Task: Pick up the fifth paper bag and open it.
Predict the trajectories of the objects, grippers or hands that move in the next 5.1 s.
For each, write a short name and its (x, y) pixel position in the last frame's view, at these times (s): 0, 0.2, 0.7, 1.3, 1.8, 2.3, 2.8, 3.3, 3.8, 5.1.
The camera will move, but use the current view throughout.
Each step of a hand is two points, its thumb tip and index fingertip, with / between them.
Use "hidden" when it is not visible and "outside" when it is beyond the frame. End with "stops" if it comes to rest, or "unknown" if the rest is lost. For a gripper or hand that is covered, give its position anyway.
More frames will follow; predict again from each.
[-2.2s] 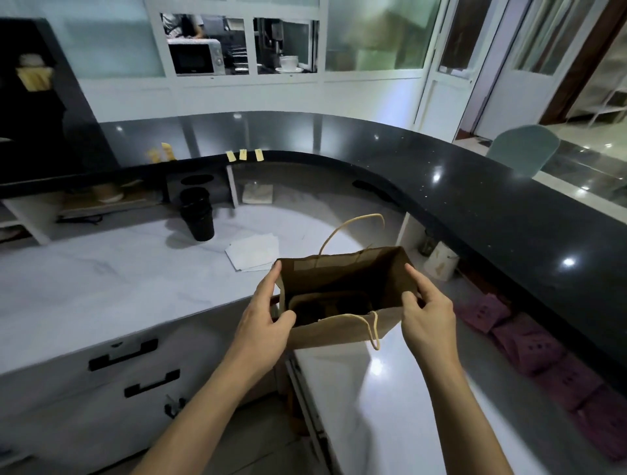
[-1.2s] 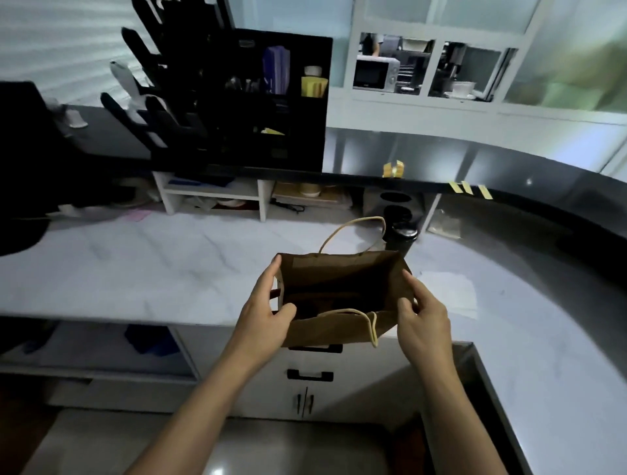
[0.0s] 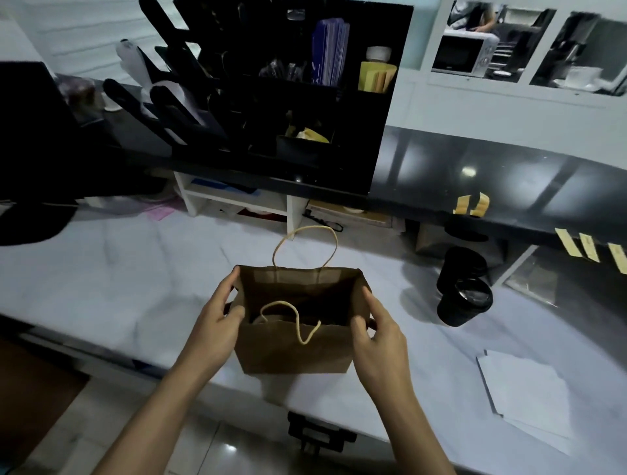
brown paper bag: (296, 325) (295, 318) (288, 291) (278, 268) stops
left hand: (238, 301)/(241, 263) (234, 292)/(240, 256) (230, 251)/(238, 222) (226, 226)/(229, 196) (229, 226)/(232, 196) (219, 213)/(230, 188) (219, 203)/(230, 176) (219, 190)/(228, 161) (223, 178)/(231, 147) (252, 153)/(263, 117)
right hand: (359, 314)/(366, 284) (356, 306)/(362, 277) (334, 273)/(345, 251) (305, 247)/(319, 228) (302, 243)/(314, 225) (305, 235)/(315, 215) (310, 227)/(321, 208) (309, 208)/(321, 188) (311, 194)/(323, 173) (342, 184)/(356, 160)

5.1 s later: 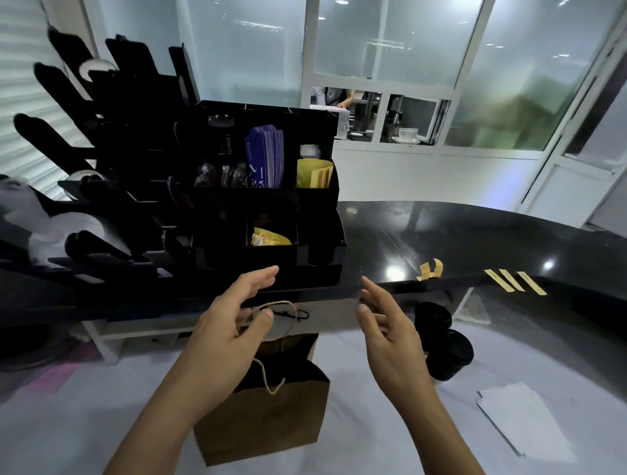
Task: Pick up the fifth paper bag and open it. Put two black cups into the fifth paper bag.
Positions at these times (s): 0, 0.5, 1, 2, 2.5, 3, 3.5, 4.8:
brown paper bag: (272, 404) (272, 404) (272, 404) (272, 404) (272, 404) (272, 404) (269, 398) (326, 414)
black lidded cup: (449, 356) (449, 356) (449, 356) (423, 346) (382, 325) (353, 320) (330, 332) (289, 380)
left hand: (271, 307)/(280, 266) (358, 308)/(367, 269) (409, 321)/(418, 292) (395, 330)/(402, 298) (280, 319)/(294, 288) (220, 356)/(231, 347) (235, 404)/(236, 357) (310, 398)/(290, 320)
right hand: (364, 305)/(367, 275) (417, 311)/(419, 284) (452, 325)/(457, 304) (420, 348)/(435, 322) (377, 326)/(398, 298) (360, 314)/(373, 290) (336, 329)/(347, 294) (300, 396)/(281, 356)

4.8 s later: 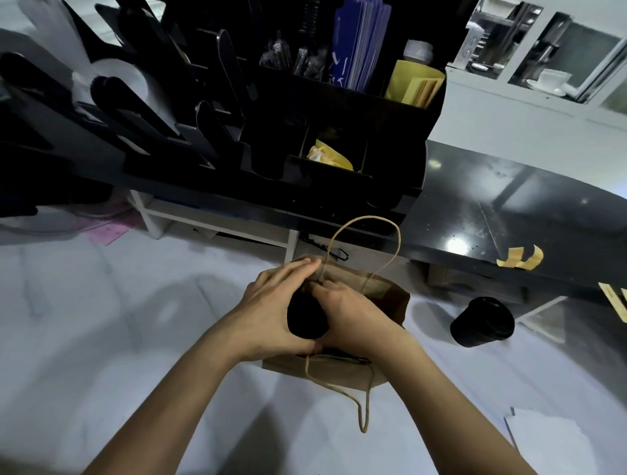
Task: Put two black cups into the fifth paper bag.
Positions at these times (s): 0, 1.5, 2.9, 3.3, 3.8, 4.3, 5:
brown paper bag: (333, 360) (362, 333) (430, 338) (429, 345) (421, 356) (394, 382) (377, 352)
black lidded cup: (307, 313) (323, 325) stops
black lidded cup: (482, 322) (482, 322) (489, 320) (513, 312) (603, 312) (479, 344) (411, 345)
left hand: (318, 348)/(323, 258) (340, 348)/(337, 261) (400, 362)/(393, 274) (399, 366)/(392, 274) (391, 368)/(387, 276) (380, 367)/(375, 273) (362, 363)/(360, 272)
right hand: (309, 338)/(303, 291) (419, 294)/(416, 282) (472, 318)/(499, 303) (493, 303)/(521, 285) (570, 296)/(600, 262) (435, 326)/(454, 280) (390, 355)/(400, 310)

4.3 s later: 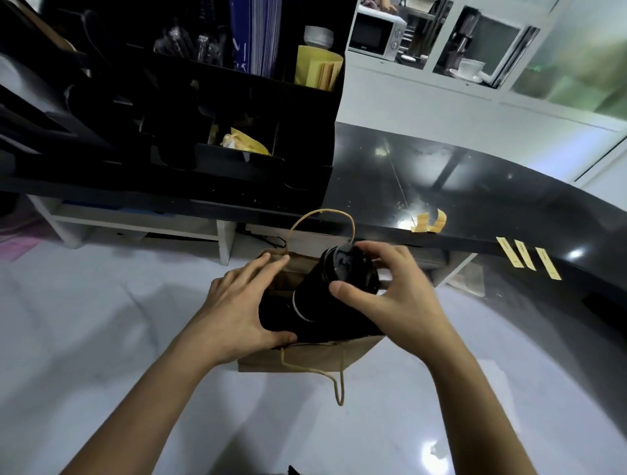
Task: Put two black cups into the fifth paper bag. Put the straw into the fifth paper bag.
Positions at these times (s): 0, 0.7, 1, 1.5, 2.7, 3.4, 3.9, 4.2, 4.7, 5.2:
brown paper bag: (306, 345) (299, 323) (297, 322) (294, 323) (287, 316) (264, 312) (258, 316) (252, 311) stops
black lidded cup: (335, 284) (303, 302) (292, 303) (280, 304) (235, 296) (235, 296) hidden hidden hidden hidden
left hand: (299, 335)/(288, 248) (282, 334)/(274, 249) (279, 334)/(271, 249) (274, 331)/(266, 246) (259, 330)/(250, 244) (223, 317)/(211, 242) (207, 297)/(199, 240) (200, 273)/(203, 236) (199, 223)/(207, 185) (193, 166)/(201, 124)
right hand: (335, 286)/(355, 243) (313, 324)/(322, 282) (307, 327)/(314, 285) (306, 330)/(301, 288) (308, 293)/(303, 266) (290, 282)/(296, 255) (282, 277)/(289, 248) (283, 257)/(286, 230) (282, 211)/(285, 182) (260, 137)/(258, 115)

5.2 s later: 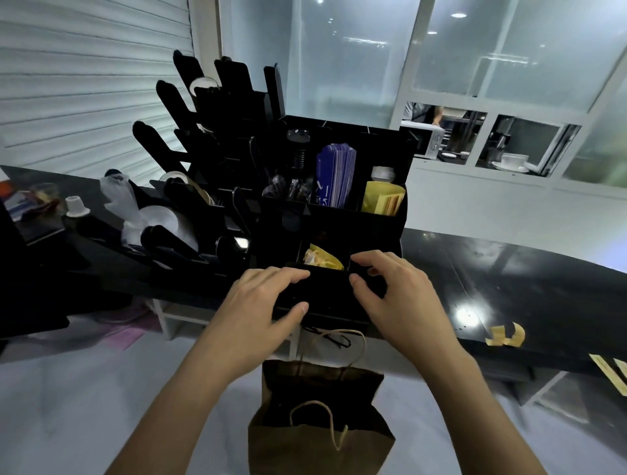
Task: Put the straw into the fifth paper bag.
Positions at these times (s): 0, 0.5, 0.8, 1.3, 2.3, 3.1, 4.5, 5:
wrapped dark straw: hidden hidden hidden hidden hidden (302, 171) (322, 253) (362, 292)
left hand: (305, 301)/(311, 268) (304, 247)/(306, 217) (301, 228)/(300, 202) (295, 232)/(293, 211) (295, 240)/(292, 221) (299, 237)/(297, 212) (306, 280)/(316, 270) (327, 328)/(330, 305)
right hand: (355, 275)/(351, 257) (329, 227)/(327, 211) (318, 208)/(315, 198) (306, 193)/(297, 184) (297, 188)/(295, 183) (320, 150)/(312, 150) (339, 244)/(336, 224) (358, 302)/(352, 296)

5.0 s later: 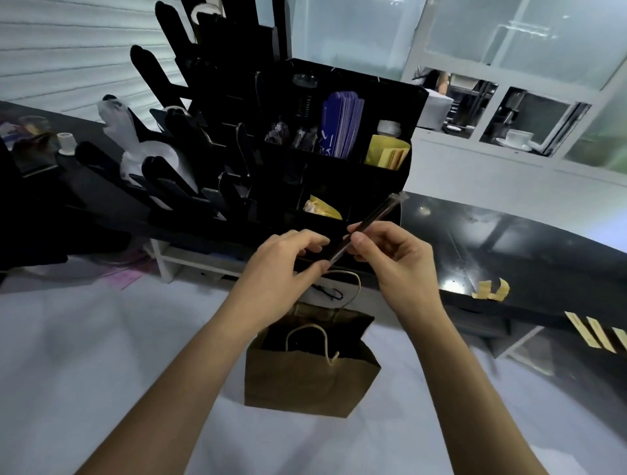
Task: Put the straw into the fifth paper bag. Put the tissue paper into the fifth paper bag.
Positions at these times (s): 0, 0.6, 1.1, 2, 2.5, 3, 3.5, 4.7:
brown paper bag: (309, 362) (309, 362) (311, 359) (306, 363) (314, 362) (348, 382) (380, 400) (400, 406)
wrapped dark straw: (362, 228) (358, 288) (329, 307) hidden hidden hidden hidden hidden
left hand: (326, 262)/(330, 242) (283, 336)/(284, 323) (283, 371)/(288, 298) (283, 377)/(286, 291) (293, 381)/(298, 297) (339, 402)/(356, 320) (391, 416)/(407, 336) (446, 436)/(458, 356)
right hand: (357, 238)/(352, 232) (358, 292)/(356, 292) (334, 314)/(326, 303) (324, 320)/(318, 311) (369, 331)/(367, 324) (427, 365)/(422, 354) (483, 392)/(477, 378) (564, 426)/(561, 408)

